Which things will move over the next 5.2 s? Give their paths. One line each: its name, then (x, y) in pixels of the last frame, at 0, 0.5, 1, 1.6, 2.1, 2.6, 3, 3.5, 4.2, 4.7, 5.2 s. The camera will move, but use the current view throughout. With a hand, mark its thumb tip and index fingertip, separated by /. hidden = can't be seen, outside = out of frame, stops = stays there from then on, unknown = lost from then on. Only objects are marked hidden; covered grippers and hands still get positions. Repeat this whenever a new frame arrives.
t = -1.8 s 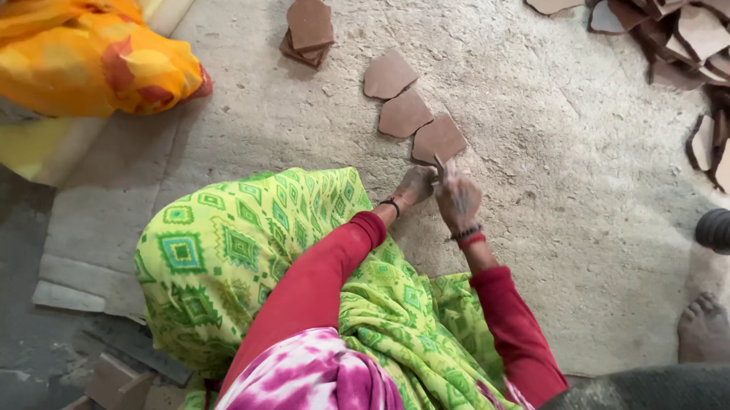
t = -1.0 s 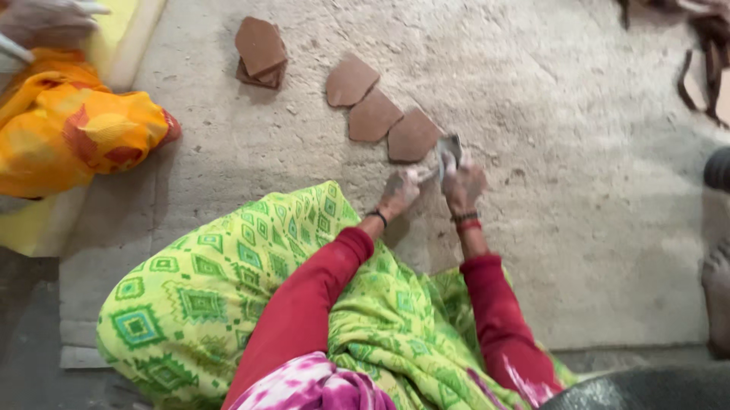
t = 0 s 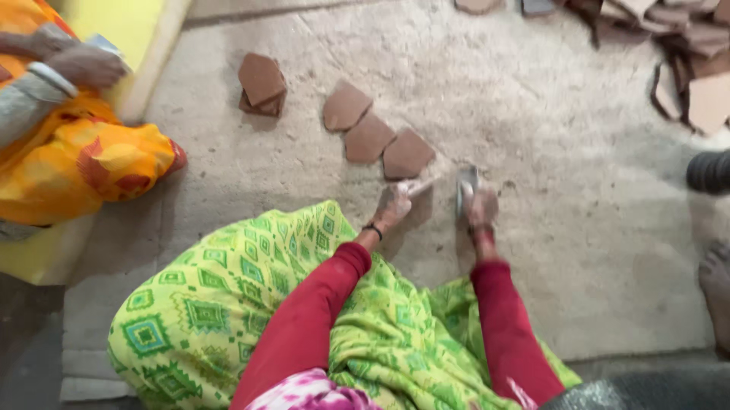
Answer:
folded grey sandpaper: (467, 184) (449, 192) (437, 176) (431, 166) (436, 177) (430, 175) (435, 172) (434, 167) (417, 171) (415, 173) (410, 176)
brown pointed clay tile: (421, 188) (432, 188) (427, 186) (421, 180) (422, 191) (417, 187) (418, 182) (421, 178) (411, 179) stops
left hand: (416, 188)/(421, 182) (431, 187)/(428, 185) (436, 184)/(445, 167) (427, 177)/(432, 169) (426, 189)/(427, 181) (424, 184)/(424, 173) (422, 181)/(427, 166) (433, 177)/(434, 161) (429, 177)/(428, 168) (424, 174)/(425, 168) (423, 172)/(423, 172)
right hand: (460, 170)/(467, 188) (444, 192)/(450, 188) (443, 164)/(442, 165) (421, 180)/(426, 170) (429, 184)/(431, 190) (429, 183)/(430, 192) (430, 184)/(431, 191) (438, 179)/(439, 178) (423, 180)/(427, 181) stops

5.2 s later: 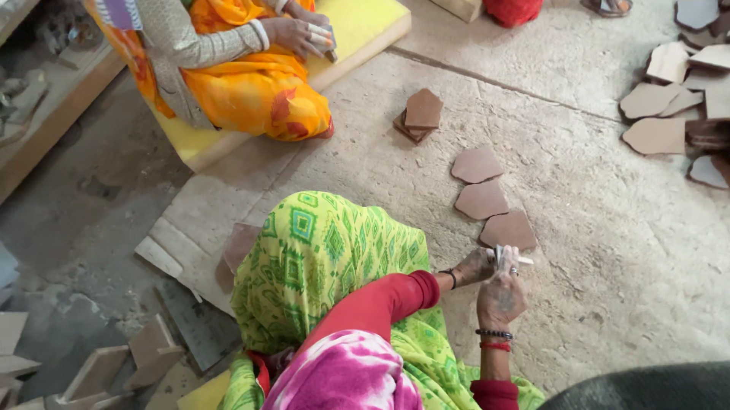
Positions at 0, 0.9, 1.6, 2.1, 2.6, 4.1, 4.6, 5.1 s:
folded grey sandpaper: (501, 257) (500, 267) (511, 269) (519, 269) (521, 269) (503, 266) (540, 297) (554, 315)
brown pointed clay tile: (500, 257) (490, 267) (495, 265) (499, 268) (501, 266) (490, 269) (490, 259) (487, 292)
left hand: (519, 260)/(518, 261) (499, 270)/(508, 267) (501, 268)/(508, 263) (502, 270)/(506, 265) (498, 264)/(505, 263) (497, 267)/(501, 266) (502, 265)/(505, 262) (497, 297)/(512, 262)
right hand: (509, 268)/(509, 272) (508, 281)/(507, 277) (506, 284)/(499, 290) (514, 279)/(504, 287) (516, 282)/(506, 288) (509, 275)/(502, 281) (537, 306)/(540, 290) (548, 326)/(574, 316)

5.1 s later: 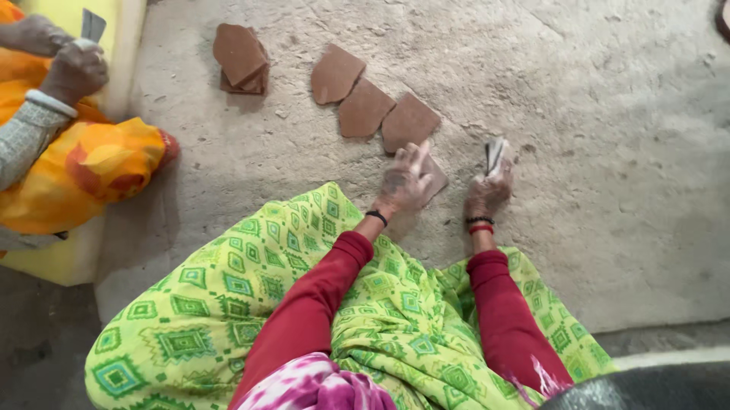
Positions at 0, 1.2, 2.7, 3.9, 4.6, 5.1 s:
folded grey sandpaper: (493, 156) (517, 122) (523, 133) stops
brown pointed clay tile: (425, 180) (163, 57) (217, 283) stops
left hand: (436, 179)/(429, 137) (211, 94)/(190, 65) (222, 265)/(209, 263) (240, 282)/(183, 269) stops
right hand: (493, 170)/(509, 146) (501, 134)/(514, 102) (516, 124)/(524, 113) (518, 150)/(516, 110) stops

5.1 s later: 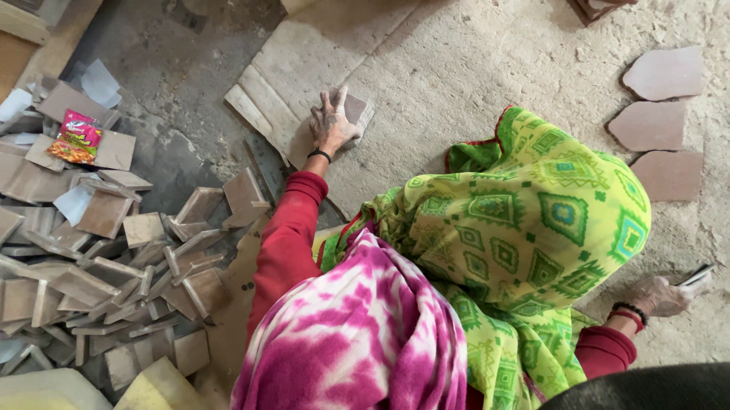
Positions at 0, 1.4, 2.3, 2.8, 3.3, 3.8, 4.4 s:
folded grey sandpaper: (695, 277) (686, 267) (674, 236) (721, 250) (637, 211) (652, 205) (626, 206)
brown pointed clay tile: (667, 175) (667, 175) (670, 171) (695, 200) (666, 219) (666, 216) (657, 222)
left hand: (363, 130)/(345, 78) outside (644, 176)/(651, 126) (675, 202)/(689, 186) (636, 223)/(647, 211) (644, 208)/(657, 205) (630, 204)/(636, 214)
right hand: (680, 281)/(719, 261) (667, 256)/(707, 254) (660, 244)/(694, 240) (716, 258)/(711, 255) (611, 224)/(635, 214) (635, 212)/(650, 208) (609, 217)/(628, 210)

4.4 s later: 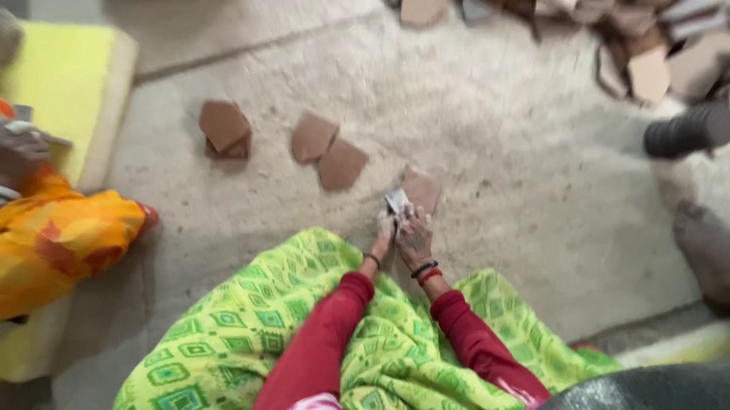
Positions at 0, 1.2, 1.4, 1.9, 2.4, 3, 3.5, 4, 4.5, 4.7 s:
folded grey sandpaper: (397, 202) (404, 208) (417, 176) (402, 177) (393, 193) (401, 184) (413, 198) (413, 207) (417, 212) (435, 185)
left hand: (399, 194)/(411, 191) (395, 202)/(398, 195) (396, 198)/(400, 191) (408, 210)/(404, 192) (410, 211)/(409, 197) (411, 214)/(408, 200) stops
right hand: (400, 217)/(401, 202) (410, 226)/(410, 212) (421, 186)/(420, 180) (408, 187)/(404, 176) (402, 197)/(397, 188) (402, 186)/(405, 181) (423, 207)/(419, 186) (417, 227)/(417, 203) (416, 230)/(419, 206) (434, 195)/(434, 187)

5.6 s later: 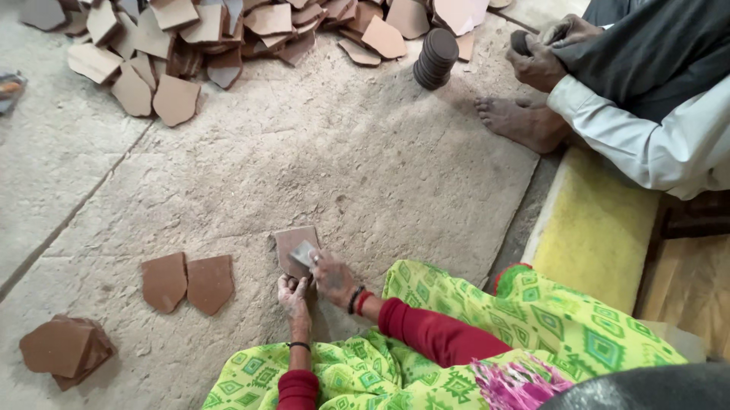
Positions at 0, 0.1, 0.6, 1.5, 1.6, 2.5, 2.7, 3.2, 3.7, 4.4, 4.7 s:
folded grey sandpaper: (305, 254) (304, 248) (303, 257) (273, 240) (276, 259) (277, 242) (269, 248) (271, 234) (274, 236) (270, 244) (294, 250)
right hand: (314, 262)/(310, 249) (317, 260)/(311, 244) (316, 275)/(308, 258) (274, 252)/(258, 245) (289, 269)/(288, 264) (283, 248)/(276, 233) (276, 262)/(266, 251) (275, 244)/(271, 235) (276, 239)/(276, 234) (268, 248)/(261, 245) (303, 258)/(294, 244)

